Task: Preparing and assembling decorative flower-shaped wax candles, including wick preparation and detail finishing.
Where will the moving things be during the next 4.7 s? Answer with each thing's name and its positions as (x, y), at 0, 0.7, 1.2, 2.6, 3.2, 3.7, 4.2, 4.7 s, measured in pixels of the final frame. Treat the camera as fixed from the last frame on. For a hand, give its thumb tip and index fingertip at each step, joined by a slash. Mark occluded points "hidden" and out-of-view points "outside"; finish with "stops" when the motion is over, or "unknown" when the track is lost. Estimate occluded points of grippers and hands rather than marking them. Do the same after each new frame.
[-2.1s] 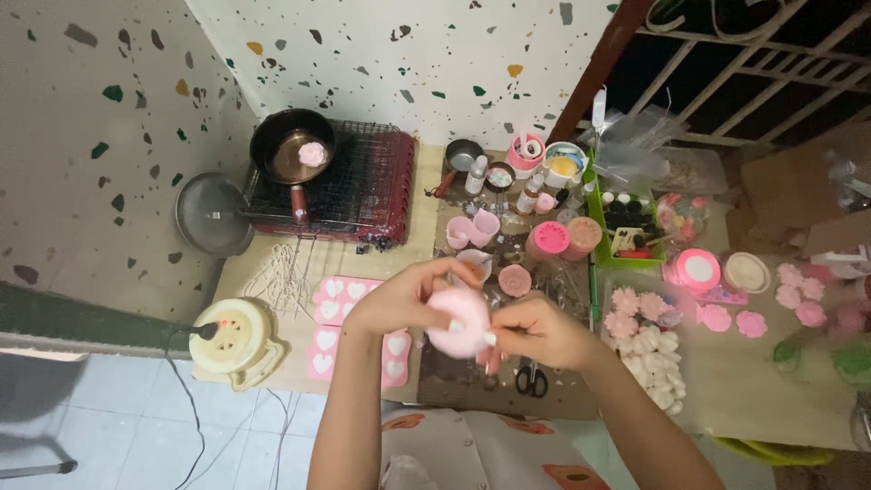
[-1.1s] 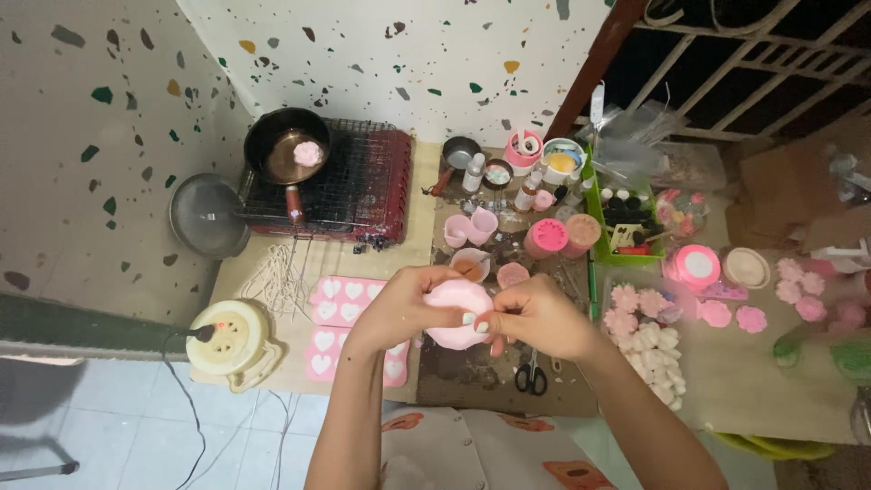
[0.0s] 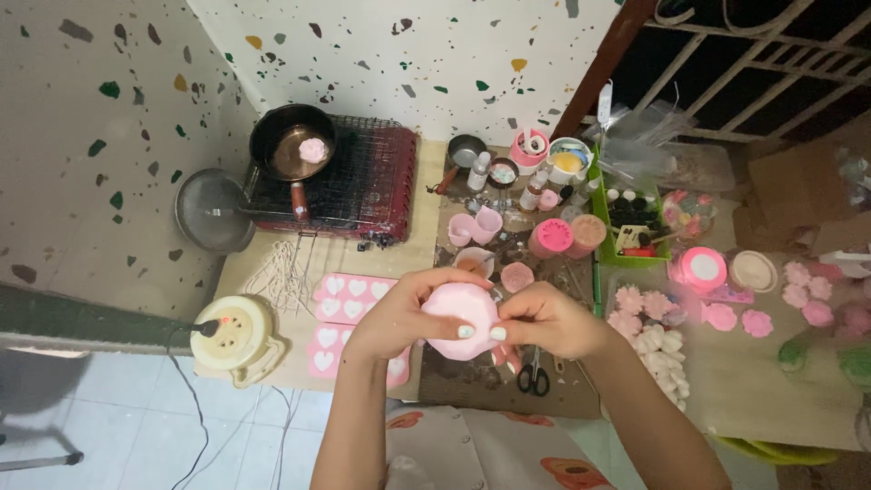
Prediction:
round pink silicone flower mold: (460, 320) (458, 320) (461, 333) (463, 318) (466, 325) (466, 356) stops
left hand: (464, 329)/(480, 284) (460, 334)/(480, 290) (456, 342)/(481, 302) (452, 319)/(477, 275) (471, 336)/(478, 290) (461, 374)/(486, 331) (459, 379)/(486, 318) (457, 384)/(486, 346)
right hand: (498, 333)/(500, 349) (488, 333)/(497, 344) (498, 349)/(521, 369) (499, 346)/(501, 357) (497, 335)/(507, 341) (503, 375)/(529, 390) (488, 370)/(516, 364) (499, 369)/(521, 386)

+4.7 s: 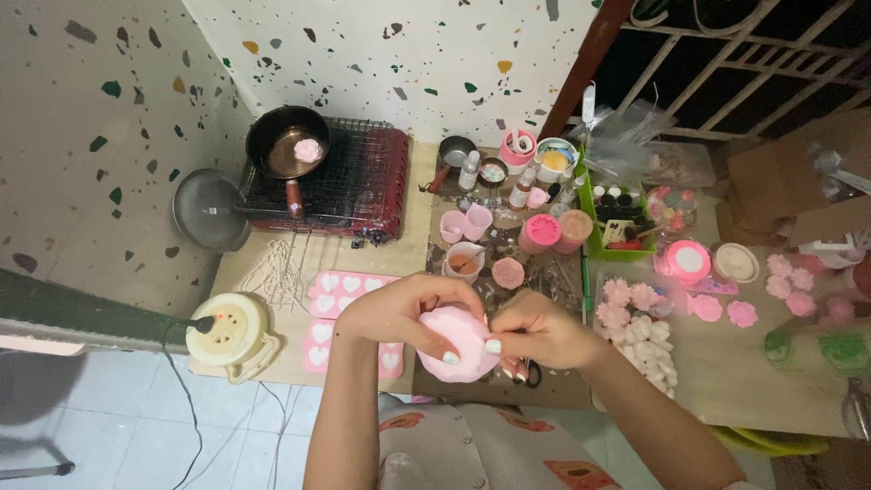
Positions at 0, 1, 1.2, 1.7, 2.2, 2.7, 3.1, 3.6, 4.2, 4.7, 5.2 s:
round pink silicone flower mold: (457, 343) (473, 289) (469, 284) (467, 293) (465, 306) (458, 303) (457, 315) (461, 324) (458, 308) stops
left hand: (449, 364)/(477, 327) (474, 299)/(491, 251) (472, 295)/(488, 256) (466, 299)/(486, 268) (455, 315)/(483, 277) (457, 315)/(477, 275) (457, 334)/(477, 299) (448, 340)/(479, 303) (451, 315)/(474, 281) (444, 320)/(478, 285) (466, 320)/(482, 284)
right hand: (490, 350)/(512, 367) (502, 304)/(501, 317) (502, 301)/(502, 318) (496, 303)/(508, 325) (497, 321)/(512, 340) (488, 319)/(510, 327) (489, 331)/(498, 341) (498, 346)/(520, 360) (489, 328)/(507, 335) (498, 343)/(500, 350) (491, 324)/(506, 325)

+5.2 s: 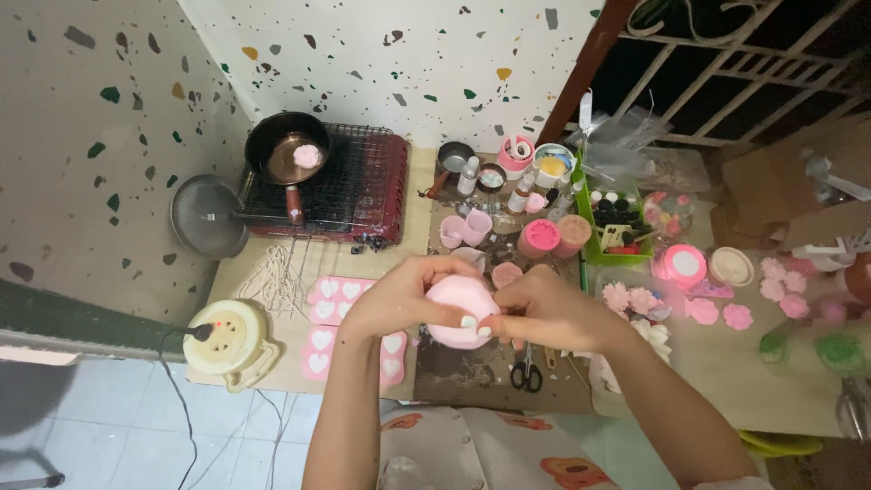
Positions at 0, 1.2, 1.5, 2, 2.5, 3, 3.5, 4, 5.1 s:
round pink silicone flower mold: (461, 310) (470, 308) (465, 331) (473, 335) (468, 285) (475, 318) (475, 324) (475, 329) (465, 293)
left hand: (465, 320)/(482, 284) (467, 321)/(480, 290) (461, 347)/(485, 310) (454, 350)/(489, 315) (472, 299)/(486, 268) (466, 334)/(492, 300) (457, 342)/(490, 307) (451, 344)/(490, 309) (467, 310)/(485, 275)
right hand: (491, 324)/(505, 325) (484, 336)/(500, 330) (493, 342)/(517, 356) (506, 344)/(532, 363) (492, 316)/(501, 319) (502, 329)/(522, 338) (503, 336)/(527, 346) (504, 343)/(529, 350) (493, 323)/(513, 327)

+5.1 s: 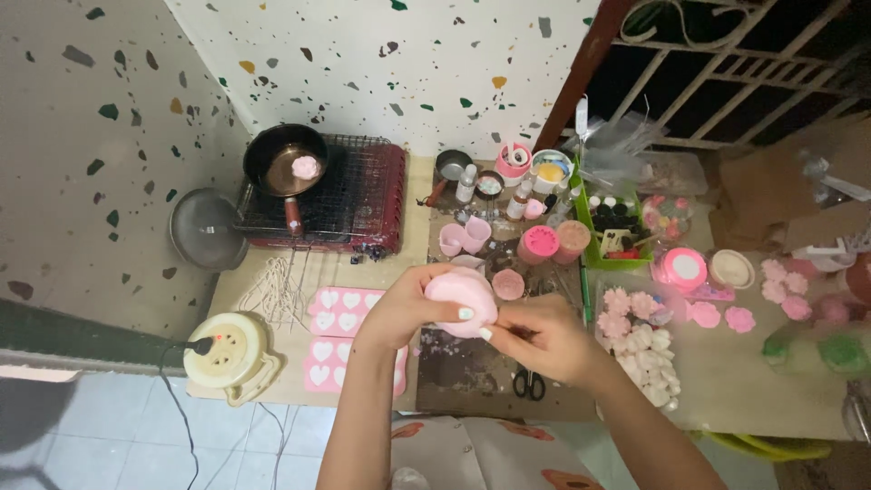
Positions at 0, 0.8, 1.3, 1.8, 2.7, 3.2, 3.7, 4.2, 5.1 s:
round pink silicone flower mold: (461, 302) (479, 331) (475, 305) (478, 311) (475, 324) (473, 304) (480, 325) (471, 303) (479, 334)
left hand: (464, 320)/(481, 283) (467, 347)/(495, 308) (469, 322)/(495, 290) (477, 324)/(494, 296) (454, 345)/(489, 300) (474, 322)/(491, 287) (455, 337)/(494, 305) (462, 309)/(484, 273) (458, 354)/(490, 313)
right hand: (489, 332)/(510, 336) (514, 340)/(536, 354) (509, 319)/(517, 336) (510, 324)/(515, 325) (513, 326)/(522, 341) (498, 329)/(512, 326) (508, 350)/(526, 358) (503, 333)/(519, 342) (509, 333)/(537, 347)

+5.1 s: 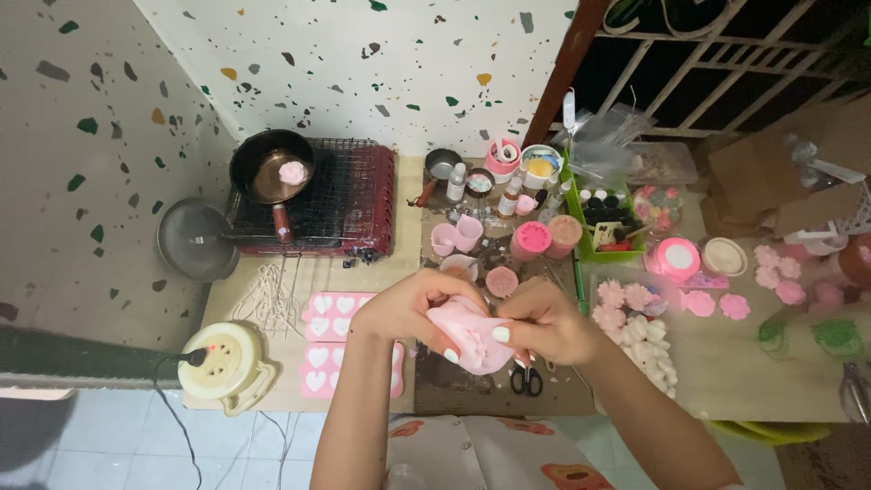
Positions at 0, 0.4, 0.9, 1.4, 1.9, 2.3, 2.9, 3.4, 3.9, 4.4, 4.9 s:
round pink silicone flower mold: (471, 336) (460, 315) (459, 325) (462, 342) (464, 343) (463, 343) (461, 317) (472, 332) (471, 286) (519, 294) (562, 277)
left hand: (451, 358)/(482, 315) (454, 340)/(479, 299) (454, 342)/(478, 305) (440, 357)/(478, 316) (438, 359)/(477, 317) (436, 357)/(477, 318) (467, 334)/(481, 305) (451, 353)/(485, 310) (472, 290)/(484, 266) (505, 308)/(536, 271) (551, 295)/(578, 256)
right hand: (500, 335)/(529, 347) (495, 326)/(508, 345) (486, 349)/(516, 337) (489, 359)/(516, 360) (496, 360)/(523, 364) (494, 358)/(517, 367) (487, 339)/(513, 332) (503, 335)/(529, 353) (493, 310)/(510, 306) (548, 299)/(565, 324) (603, 283)/(606, 303)

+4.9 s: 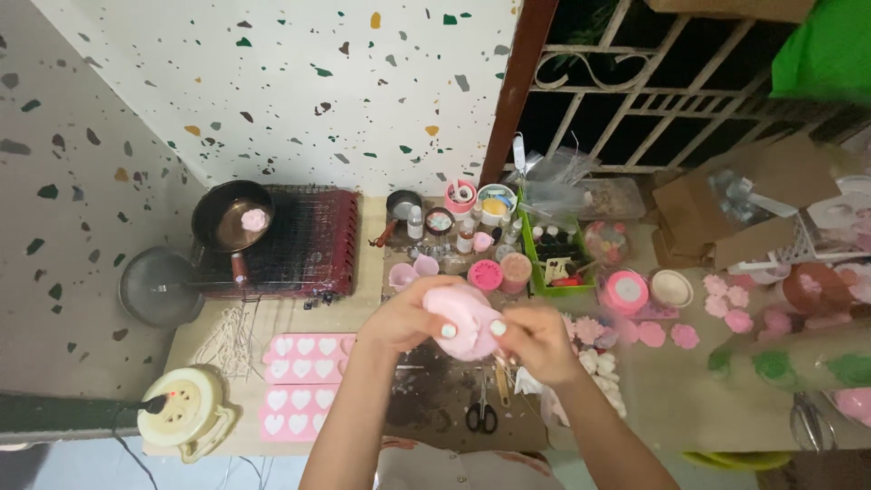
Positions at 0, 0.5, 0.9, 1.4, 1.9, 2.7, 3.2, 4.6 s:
round pink silicone flower mold: (463, 321) (483, 313) (494, 324) (499, 327) (497, 315) (507, 309) (510, 303) (520, 309)
left hand: (447, 340)/(478, 300) (482, 326)/(497, 292) (475, 343)/(504, 303) (474, 346)/(504, 308) (460, 309)/(486, 285) (489, 299)/(497, 292) (493, 304)/(496, 293) (512, 330)/(507, 292)
right hand: (502, 325)/(509, 345) (510, 327)/(522, 320) (520, 330)/(532, 342) (532, 324)/(541, 342) (535, 323)/(543, 324) (540, 293)/(530, 288) (533, 291)/(529, 276) (524, 338)/(538, 286)

